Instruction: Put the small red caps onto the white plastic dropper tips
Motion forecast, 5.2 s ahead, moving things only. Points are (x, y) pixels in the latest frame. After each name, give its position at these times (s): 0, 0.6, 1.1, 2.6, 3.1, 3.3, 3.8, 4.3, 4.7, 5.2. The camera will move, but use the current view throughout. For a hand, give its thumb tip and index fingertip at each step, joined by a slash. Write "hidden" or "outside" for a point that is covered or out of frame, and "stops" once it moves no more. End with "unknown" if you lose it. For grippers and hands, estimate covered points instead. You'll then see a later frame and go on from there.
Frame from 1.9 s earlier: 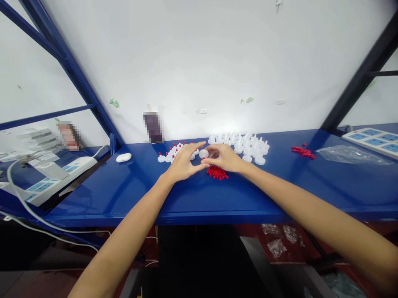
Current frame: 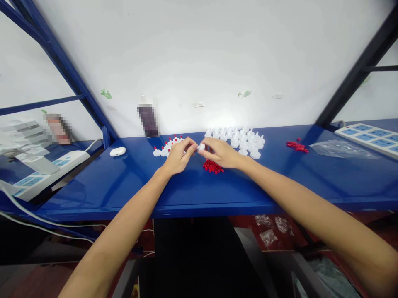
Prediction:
white plastic dropper tip: (201, 148) (201, 149) (200, 143) (199, 152) (194, 155) (192, 157) (187, 159) (189, 157) (193, 147) (190, 152)
left hand: (197, 146)/(196, 150) (196, 146)/(191, 155) (206, 152)/(201, 146) (205, 156)/(202, 158) (202, 155)/(187, 159) (201, 156)/(185, 163) (196, 155)/(181, 165) (196, 152)/(183, 162) (197, 150)/(199, 141) (196, 141)/(187, 158)
right hand: (199, 152)/(202, 153) (201, 155)/(202, 149) (200, 145)/(201, 143) (198, 142)/(206, 153) (193, 142)/(202, 155) (195, 148)/(199, 155) (196, 157)/(195, 161) (194, 152)/(202, 160) (197, 142)/(204, 152) (197, 148)/(200, 155)

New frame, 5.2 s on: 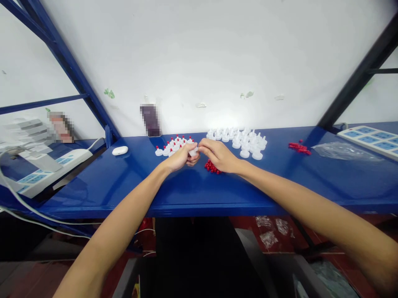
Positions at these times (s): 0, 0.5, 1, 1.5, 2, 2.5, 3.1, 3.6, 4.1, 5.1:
white plastic dropper tip: (193, 151) (191, 150) (184, 154) (179, 153) (178, 154) (177, 157) hidden hidden hidden hidden
white plastic dropper tip: hidden hidden (221, 152) (208, 152) (207, 153) (207, 153) (200, 150) (196, 147) (195, 146) (197, 154)
left hand: (199, 141)/(190, 158) (196, 149)/(197, 148) (189, 152)/(184, 154) (181, 149)/(179, 150) (177, 151)/(178, 148) (181, 145)/(179, 146) (205, 153)/(200, 157) (201, 149)/(196, 152) (199, 148)/(194, 152) (202, 156)/(197, 159)
right hand: (200, 147)/(203, 155) (210, 142)/(206, 138) (222, 149)/(218, 150) (212, 148)/(207, 152) (212, 148)/(207, 152) (210, 148)/(204, 151) (205, 144)/(202, 144) (208, 156)/(211, 159) (210, 157)/(206, 159) (211, 154)/(209, 157)

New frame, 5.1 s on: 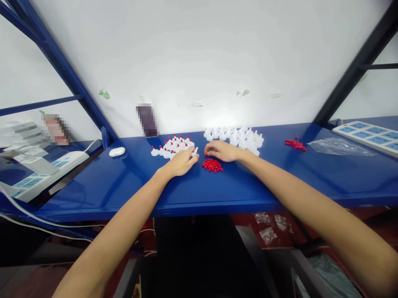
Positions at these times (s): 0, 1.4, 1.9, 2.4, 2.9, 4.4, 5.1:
small red cap: (206, 154) hidden (200, 146) (201, 146) (201, 146) hidden hidden
left hand: (199, 155)/(195, 158) (203, 158)/(201, 157) (198, 156)/(197, 159) (199, 156)/(198, 157) (202, 163)/(197, 153) (200, 155)/(200, 150) (195, 137)/(197, 143)
right hand: (208, 153)/(206, 156) (197, 146)/(201, 149) (198, 152)/(200, 152) (202, 162)/(201, 154) (201, 153)/(201, 154) (197, 149)/(204, 156) (198, 140)/(204, 152)

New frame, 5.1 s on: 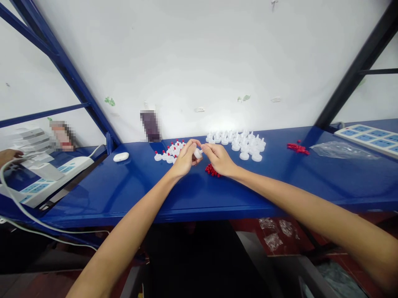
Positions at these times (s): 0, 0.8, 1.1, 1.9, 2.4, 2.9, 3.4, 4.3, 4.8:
white plastic dropper tip: (236, 146) (233, 147) (232, 148) (203, 150) (200, 150) (201, 152) (199, 152) (202, 150) (203, 151)
small red cap: hidden hidden hidden hidden hidden hidden (209, 162) (207, 145) (203, 145)
left hand: (199, 142)/(200, 148) (206, 158)/(198, 156) (202, 159)/(200, 159) (205, 157)/(205, 147) (202, 156)/(202, 146) (202, 159)/(203, 149) (199, 159)/(203, 149) (205, 157)/(203, 147) (199, 152)/(199, 153)
right hand: (202, 145)/(208, 157) (229, 139)/(225, 136) (233, 143)/(234, 148) (204, 144)/(209, 142) (214, 157)/(212, 160) (210, 162)/(209, 164) (212, 164)/(209, 165) (210, 145)/(207, 145) (204, 160)/(198, 145)

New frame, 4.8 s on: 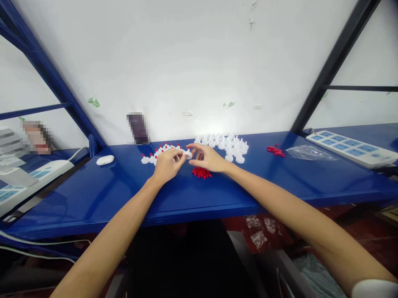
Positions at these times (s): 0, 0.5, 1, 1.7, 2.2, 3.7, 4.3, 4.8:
white plastic dropper tip: (188, 155) (192, 156) (186, 164) (185, 159) (184, 164) hidden hidden hidden
white plastic dropper tip: (229, 157) (229, 157) (229, 157) (229, 157) (229, 159) (189, 158) (188, 159) (188, 162)
small red cap: (190, 149) (192, 151) (185, 158) (186, 151) hidden hidden hidden hidden
left hand: (186, 155)/(186, 157) (191, 162)/(187, 157) (186, 167)/(184, 163) (184, 162)/(190, 146) (187, 164)/(191, 159) (190, 164)/(192, 153) (193, 163)/(191, 160) (192, 165)/(191, 161)
right hand: (190, 163)/(185, 149) (194, 159)/(189, 153) (188, 168)/(182, 165) (192, 157)/(184, 153) (221, 151)/(225, 150) (191, 154)/(189, 156) (199, 151)/(205, 154) (202, 160)/(199, 162)

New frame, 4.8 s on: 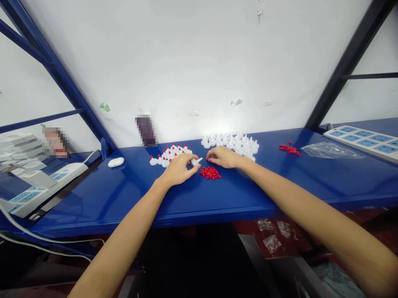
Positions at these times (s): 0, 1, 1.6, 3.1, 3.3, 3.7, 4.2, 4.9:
white plastic dropper tip: (196, 162) (195, 159) (193, 157) (196, 160) (194, 160) (193, 155) (195, 153) (192, 163)
small red cap: (208, 160) (200, 153) (197, 149) (195, 152) (194, 153) (197, 152) (200, 151) (194, 158)
left hand: (200, 165)/(199, 162) (201, 163)/(199, 160) (198, 157)/(197, 156) (193, 166)/(197, 149) (192, 164)/(197, 150) (191, 157)/(196, 150) (198, 156)/(198, 149) (194, 167)/(194, 162)
right hand: (210, 160)/(207, 162) (200, 153)/(200, 154) (199, 164)/(196, 152) (200, 166)/(193, 155) (198, 155)/(196, 155) (199, 152)/(200, 157) (200, 149)/(207, 156) (212, 150)/(212, 150)

